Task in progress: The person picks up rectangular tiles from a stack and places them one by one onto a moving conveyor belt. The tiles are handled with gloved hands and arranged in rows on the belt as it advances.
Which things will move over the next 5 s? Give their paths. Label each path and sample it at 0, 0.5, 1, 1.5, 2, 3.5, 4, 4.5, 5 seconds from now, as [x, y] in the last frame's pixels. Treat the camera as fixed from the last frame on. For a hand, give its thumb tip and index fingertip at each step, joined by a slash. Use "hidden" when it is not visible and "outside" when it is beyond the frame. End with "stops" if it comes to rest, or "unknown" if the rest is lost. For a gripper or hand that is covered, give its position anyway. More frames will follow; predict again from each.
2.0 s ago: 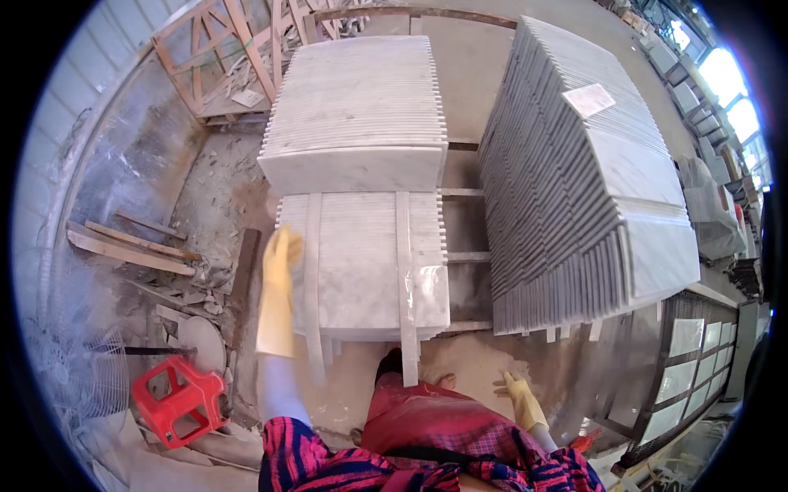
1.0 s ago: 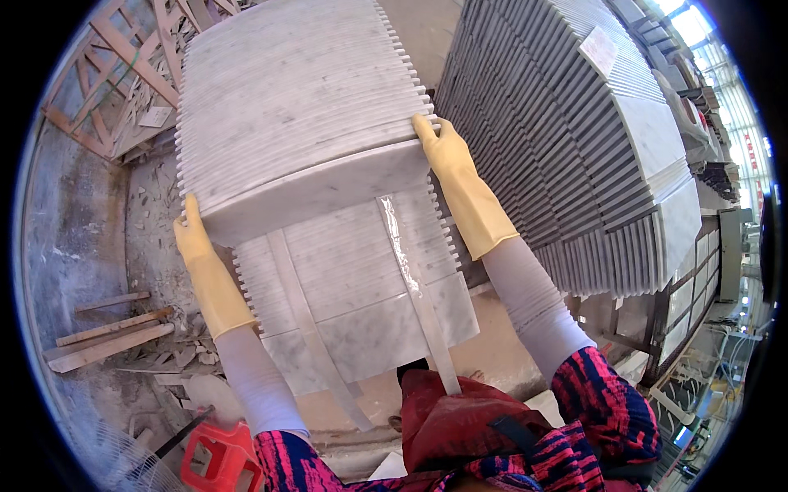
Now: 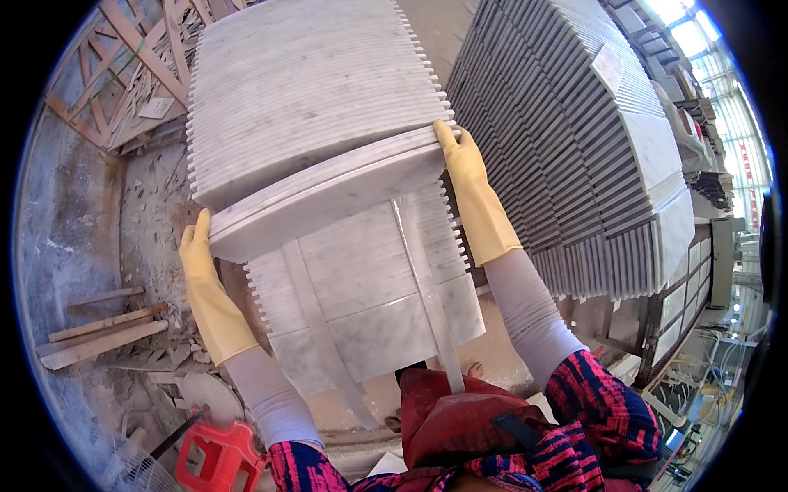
white marble tile: [327, 202] [324, 202] [328, 197] [331, 197] [331, 197] [356, 232] [435, 329] [453, 339] [441, 330]
left hand: [203, 210]/[209, 226] [205, 207]/[210, 227] [203, 204]/[207, 214] [203, 204]/[207, 216] [202, 204]/[207, 215] [193, 281]/[216, 269] [270, 377]/[301, 371] [282, 390]/[308, 381] [307, 344]/[311, 325]
right hand: [436, 126]/[449, 130] [435, 124]/[451, 133] [435, 124]/[451, 130] [436, 123]/[447, 129] [436, 123]/[447, 130] [474, 152]/[455, 165] [541, 245]/[512, 264] [554, 257]/[514, 269] [532, 249]/[504, 255]

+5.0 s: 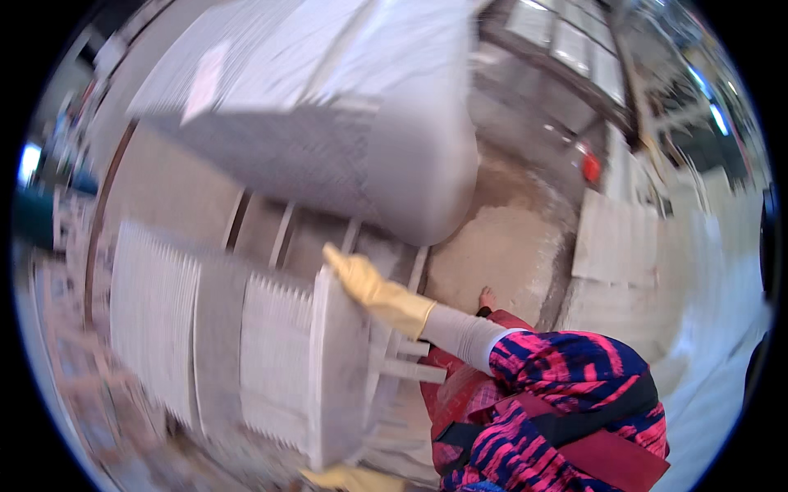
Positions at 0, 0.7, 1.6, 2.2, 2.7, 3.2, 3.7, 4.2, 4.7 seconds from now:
white marble tile: [341, 367] [492, 297] [570, 199] [569, 164] [577, 135] [572, 142] [573, 138] [575, 132] [575, 130]
left hand: [293, 441]/[295, 427] [390, 353]/[385, 357] [513, 143]/[503, 161] [500, 121]/[492, 143] [504, 160]/[512, 167] [521, 181]/[509, 186] [537, 189]/[512, 178] [551, 174]/[526, 166] [555, 166]/[530, 156]
right hand: [328, 251]/[335, 266] [559, 219]/[546, 234] [626, 201]/[607, 212] [619, 160]/[609, 177] [607, 86]/[603, 100] [598, 86]/[597, 100] [598, 84]/[598, 98] stops

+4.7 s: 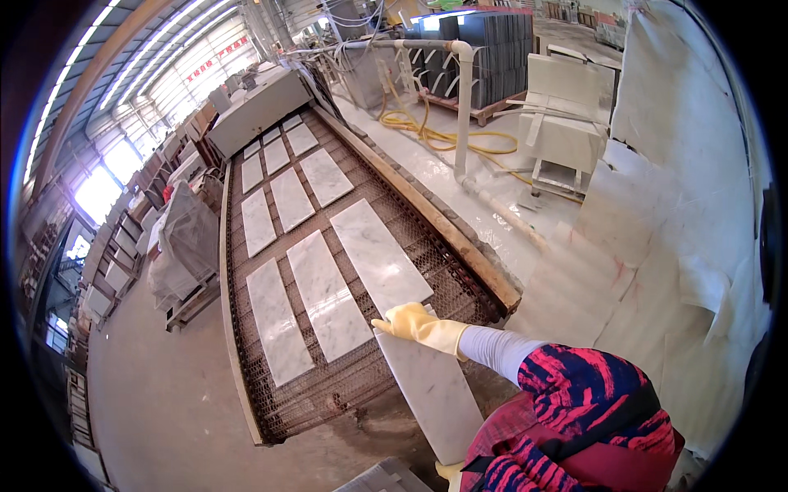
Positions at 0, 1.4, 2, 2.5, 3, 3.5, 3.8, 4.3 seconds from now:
white marble tile: [431, 387] [436, 389] [473, 396] [450, 391] [442, 388] [441, 387] stops
left hand: [461, 432]/[434, 440] [474, 454]/[439, 454] unknown
right hand: [376, 321]/[393, 322] [476, 443]/[469, 444] [522, 428]/[505, 432] [497, 428]/[488, 428] [508, 437]/[499, 428] [504, 439]/[494, 431] [503, 442]/[491, 433] [499, 439]/[484, 432]

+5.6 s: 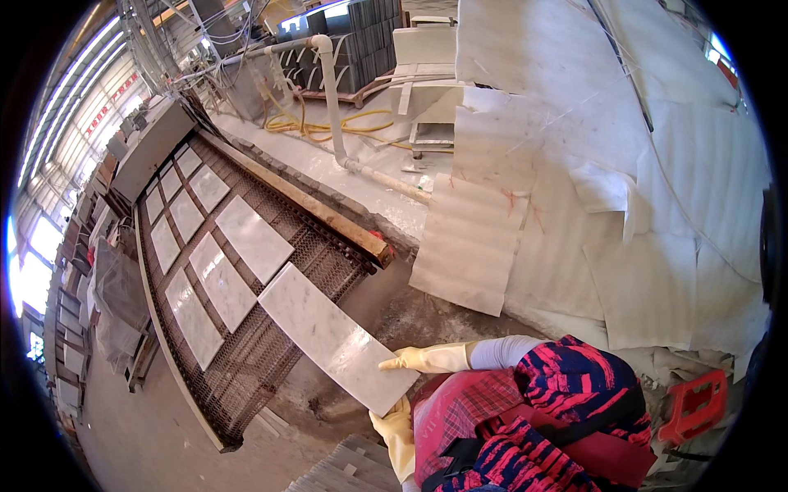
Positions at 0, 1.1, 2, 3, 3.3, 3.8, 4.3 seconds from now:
white marble tile: [332, 339] [328, 341] [337, 332] [332, 331] [329, 330] [336, 326] [340, 321]
left hand: [374, 406]/[376, 393] [351, 414]/[358, 400] [367, 402]/[378, 388] [353, 410]/[363, 394] [359, 410]/[364, 392] [368, 395]/[378, 375] [390, 380]/[397, 362]
right hand: [382, 366]/[380, 368] [369, 376]/[369, 383] [379, 356]/[382, 362] [367, 364]/[372, 372] [367, 360]/[370, 367] [374, 345]/[379, 349] [383, 332]/[386, 334]

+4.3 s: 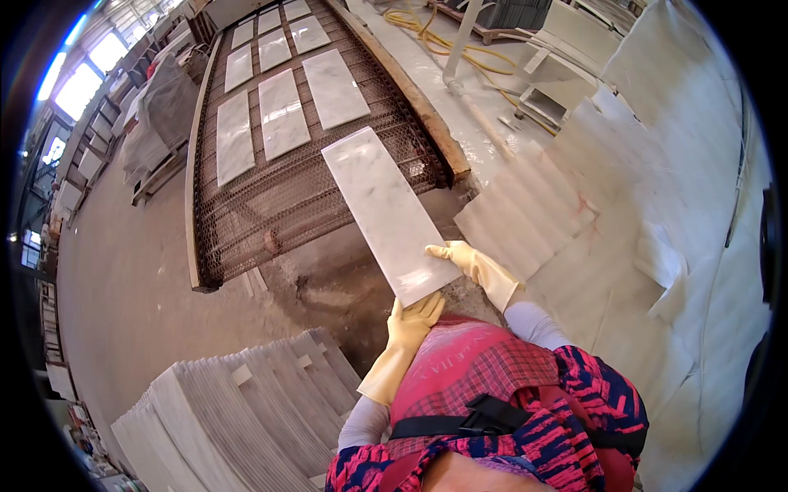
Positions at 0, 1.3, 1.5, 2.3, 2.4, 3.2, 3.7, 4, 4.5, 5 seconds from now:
white marble tile: [387, 214] [369, 219] [372, 218] [367, 213] [367, 214] [367, 213] [370, 209] [376, 207] [408, 224] [420, 224]
white marble tile: hidden hidden hidden hidden hidden hidden hidden [350, 232] [351, 208] [353, 200]
left hand: [403, 301]/[419, 286] [367, 308]/[387, 294] [371, 308]/[391, 293] [359, 301]/[378, 286] [360, 300]/[378, 285] [364, 298]/[377, 285] [362, 289]/[375, 279] [356, 284]/[373, 278] [354, 281]/[375, 274] [349, 278]/[366, 269]
right hand: [427, 248]/[425, 252] [401, 259]/[403, 264] [406, 257]/[406, 262] [407, 261]/[410, 268] [408, 262]/[411, 268] [413, 260]/[414, 261] [418, 256]/[425, 268] [427, 250]/[429, 262] [449, 276]/[448, 287] [460, 280]/[443, 284]

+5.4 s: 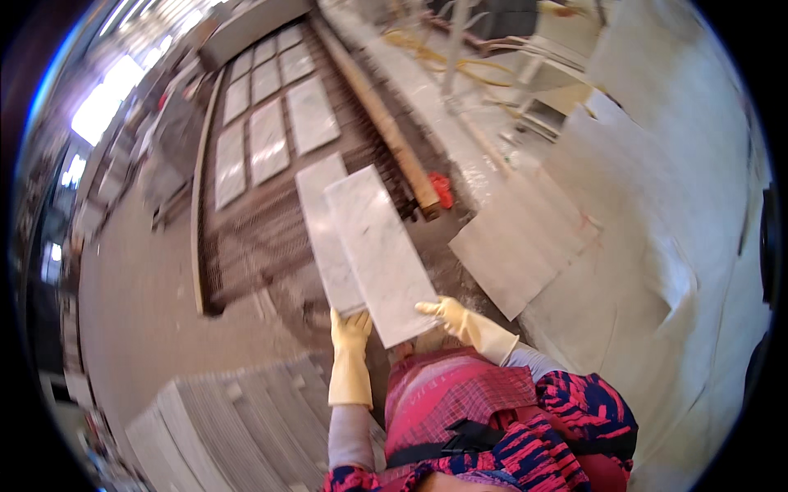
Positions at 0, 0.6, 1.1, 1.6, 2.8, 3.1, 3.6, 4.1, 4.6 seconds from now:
white marble tile: [380, 256] [392, 249] [343, 248] [294, 252] [298, 257] [293, 252] stops
white marble tile: [325, 240] [333, 239] [308, 179] [320, 233] [320, 233] [320, 235] [322, 229] [325, 223] [343, 217]
white marble tile: hidden hidden hidden hidden [362, 299] [362, 299] [361, 295] [326, 250] [341, 248]
left hand: [346, 338]/[361, 313] [348, 313]/[366, 305] [344, 308]/[366, 302] [283, 331]/[302, 310] [319, 336]/[322, 320] [328, 308]/[357, 301] [333, 295]/[358, 286] [344, 296]/[360, 288] [347, 296]/[367, 292]
right hand: [421, 303]/[418, 303] [430, 289]/[427, 291] [374, 289]/[377, 290] [301, 288]/[304, 290] [389, 264]/[398, 270] [376, 268]/[388, 275] [372, 266]/[386, 273] [374, 263]/[387, 274] [414, 242]/[423, 253]

